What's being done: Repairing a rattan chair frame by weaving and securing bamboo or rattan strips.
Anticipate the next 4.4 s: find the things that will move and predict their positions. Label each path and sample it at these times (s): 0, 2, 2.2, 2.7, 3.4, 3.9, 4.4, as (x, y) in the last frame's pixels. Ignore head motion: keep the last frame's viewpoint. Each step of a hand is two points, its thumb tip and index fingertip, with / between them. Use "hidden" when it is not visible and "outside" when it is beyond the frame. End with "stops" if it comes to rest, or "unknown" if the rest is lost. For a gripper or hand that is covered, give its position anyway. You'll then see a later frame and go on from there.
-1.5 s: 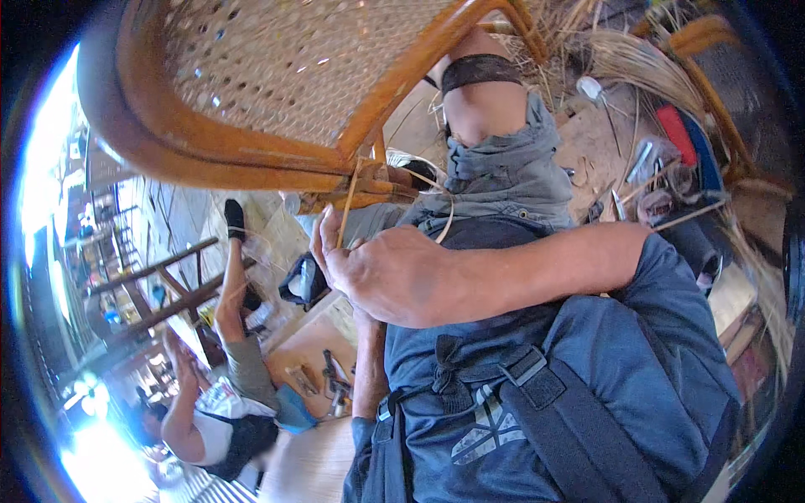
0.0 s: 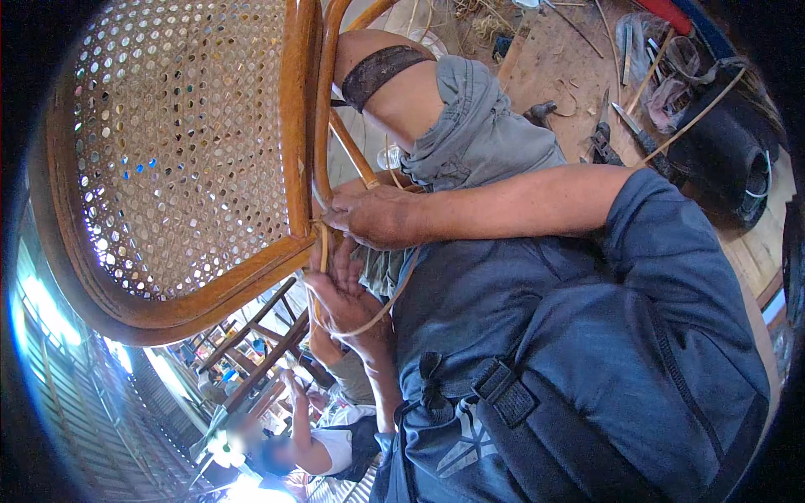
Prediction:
rattan chair with woven cane back: (296, 214) (277, 167) (269, 157) (404, 56) (436, 105) (281, 196) (338, 165)
thin rattan binding strip: (352, 329) (246, 283) (280, 192) (384, 139) (391, 158) (282, 196) (329, 163)
left hand: (303, 275)/(317, 241) (284, 218)/(303, 214) (278, 196)/(292, 193) (305, 120)/(314, 122) (321, 129)/(332, 127) (299, 238)/(292, 216) (323, 254)/(320, 225)

